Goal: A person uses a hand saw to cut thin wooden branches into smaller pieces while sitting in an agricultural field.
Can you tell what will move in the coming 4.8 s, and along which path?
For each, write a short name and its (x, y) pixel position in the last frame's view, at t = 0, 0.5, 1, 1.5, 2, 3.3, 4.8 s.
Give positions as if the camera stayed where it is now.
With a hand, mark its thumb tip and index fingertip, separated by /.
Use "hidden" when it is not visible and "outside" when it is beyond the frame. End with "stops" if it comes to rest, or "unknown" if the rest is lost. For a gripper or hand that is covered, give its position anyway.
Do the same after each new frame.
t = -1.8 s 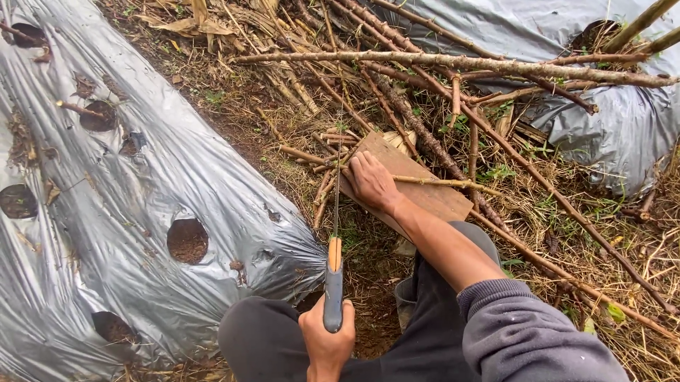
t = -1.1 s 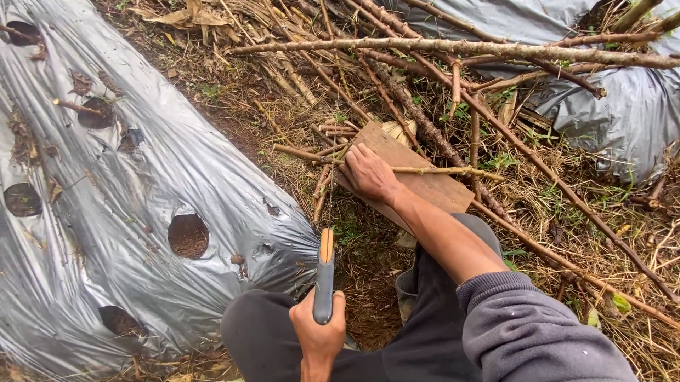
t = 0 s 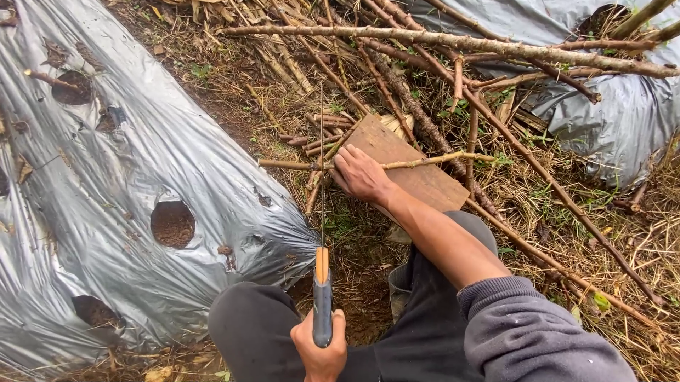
hand saw with grey and orange handle: (322, 253) (325, 254) (318, 211) (325, 242) (321, 267) (315, 259) (316, 261)
left hand: (338, 314)/(336, 327) (340, 315)/(336, 330) (332, 265)/(328, 282) (343, 303)/(341, 316) (336, 333)/(335, 342) (328, 326)/(325, 336) (331, 320)/(330, 330)

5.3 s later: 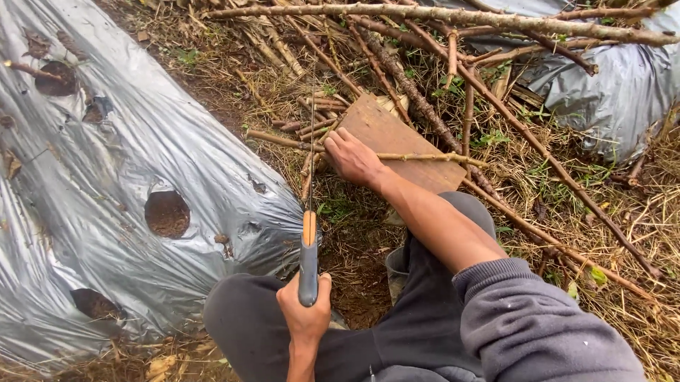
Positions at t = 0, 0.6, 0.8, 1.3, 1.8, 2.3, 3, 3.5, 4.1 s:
hand saw with grey and orange handle: (310, 219) (308, 192) (309, 201) (302, 222) (304, 198) (300, 195) (301, 197) (301, 238) (303, 246)
left hand: (324, 276)/(318, 293) (320, 247)/(315, 265) (321, 258)/(316, 275) (314, 281)/(308, 302) (317, 254)/(315, 268) (312, 250)/(307, 268) (316, 251)/(313, 265) (316, 296)/(312, 314) (321, 304)/(320, 333)

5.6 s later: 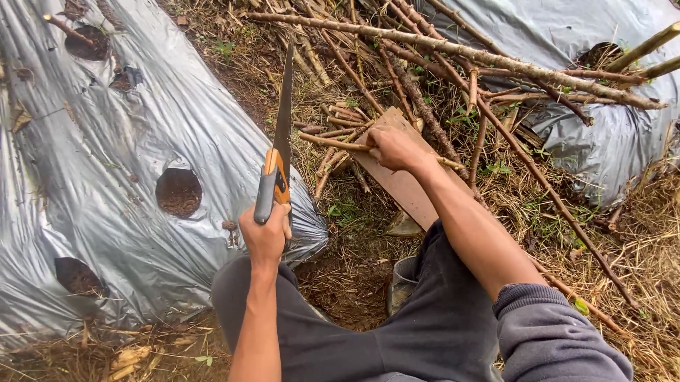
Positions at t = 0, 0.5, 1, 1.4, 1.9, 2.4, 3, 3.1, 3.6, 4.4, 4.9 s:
hand saw with grey and orange handle: (277, 159) (287, 163) (337, 188) (349, 190) (354, 194) (355, 196) (352, 196) (352, 196) (353, 201) (347, 208) (358, 186)
thin yellowish-green branch: (380, 151) (374, 154) stops
left hand: (289, 205)/(287, 229) (302, 220)/(302, 237) (343, 241)/(341, 261) (352, 246)/(347, 263) (356, 250)/(355, 258) (358, 251)/(358, 263) (356, 252)/(355, 265) (356, 251)/(356, 261) (358, 256)/(357, 267) (352, 264)/(351, 275) (362, 241)/(360, 252)
right hand: (372, 153)/(374, 145) (358, 155)/(363, 148) (351, 155)/(355, 148) (350, 150)/(355, 148) (354, 153)/(356, 148) (400, 98)/(406, 133) (352, 152)/(361, 152) stops

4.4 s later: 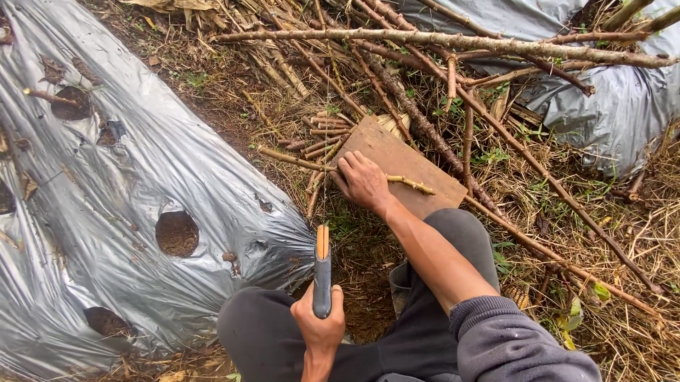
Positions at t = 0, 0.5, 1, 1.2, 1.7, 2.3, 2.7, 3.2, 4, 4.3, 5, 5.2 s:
hand saw with grey and orange handle: (323, 231) (331, 208) (329, 212) (328, 212) (324, 233) (321, 241) (318, 232) (323, 209) (323, 229) (324, 246) (315, 235) (321, 212)
left hand: (334, 289)/(333, 301) (341, 264)/(340, 276) (339, 269)/(335, 283) (338, 267)/(335, 282) (334, 293)/(331, 306) (330, 302)/(327, 315) (325, 292)/(322, 305) (329, 266)/(325, 280) (333, 290)/(330, 300) (337, 309)/(333, 324) (325, 297)/(319, 314) (331, 270)/(325, 286)

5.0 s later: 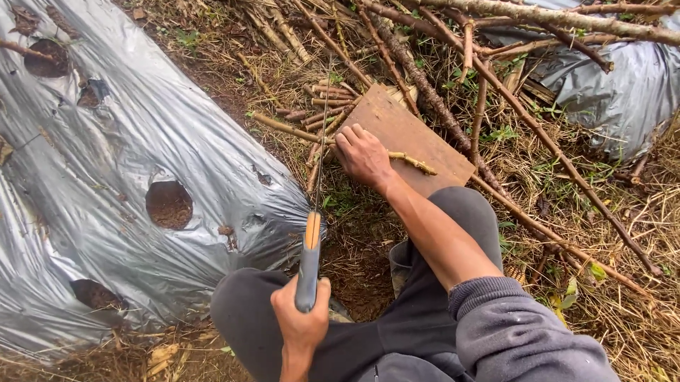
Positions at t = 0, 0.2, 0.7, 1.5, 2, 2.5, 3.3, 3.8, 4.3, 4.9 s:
hand saw with grey and orange handle: (313, 219) (320, 194) (312, 232) (321, 187) (314, 210) (311, 239) (313, 234) (310, 229) (320, 205) (317, 187)
left hand: (324, 282)/(317, 299) (330, 255)/(323, 271) (320, 300)/(312, 320) (329, 246)/(323, 265) (320, 273)/(312, 288) (321, 308)/(317, 317) (324, 297)/(319, 312) (316, 293)/(313, 308) (329, 265)/(322, 283) (325, 246)/(326, 252)

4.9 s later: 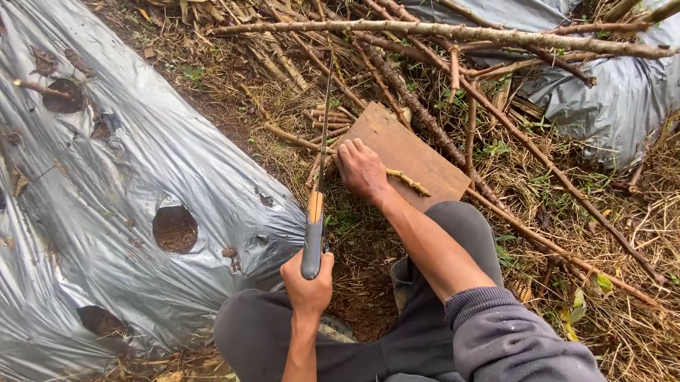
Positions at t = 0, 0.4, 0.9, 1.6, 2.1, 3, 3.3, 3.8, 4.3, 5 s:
hand saw with grey and orange handle: (317, 198) (315, 252) (271, 212) (239, 231) (247, 212) (259, 202) (260, 202) (299, 226) (319, 236) (327, 236)
thin yellowish-green branch: (346, 157) (383, 172) (380, 182) (380, 140) (348, 148) (351, 153) (338, 148) (325, 152) stops
left hand: (326, 255)/(326, 260) (326, 317)/(328, 329) (284, 265)/(285, 290) (273, 257)/(266, 284) (279, 244)/(272, 265) (275, 242)/(278, 271) (280, 244)/(282, 270) (316, 287)/(316, 299) (331, 296)/(325, 313) (336, 295)/(335, 308)
right hand: (332, 153)/(342, 152) (335, 154)/(344, 154) (331, 170)/(339, 158) (352, 145)/(366, 144) (334, 150)/(331, 125) (364, 160)/(365, 154) (349, 153)/(355, 145) (341, 157)/(348, 150) (340, 154)/(351, 151) (383, 129)/(362, 137)

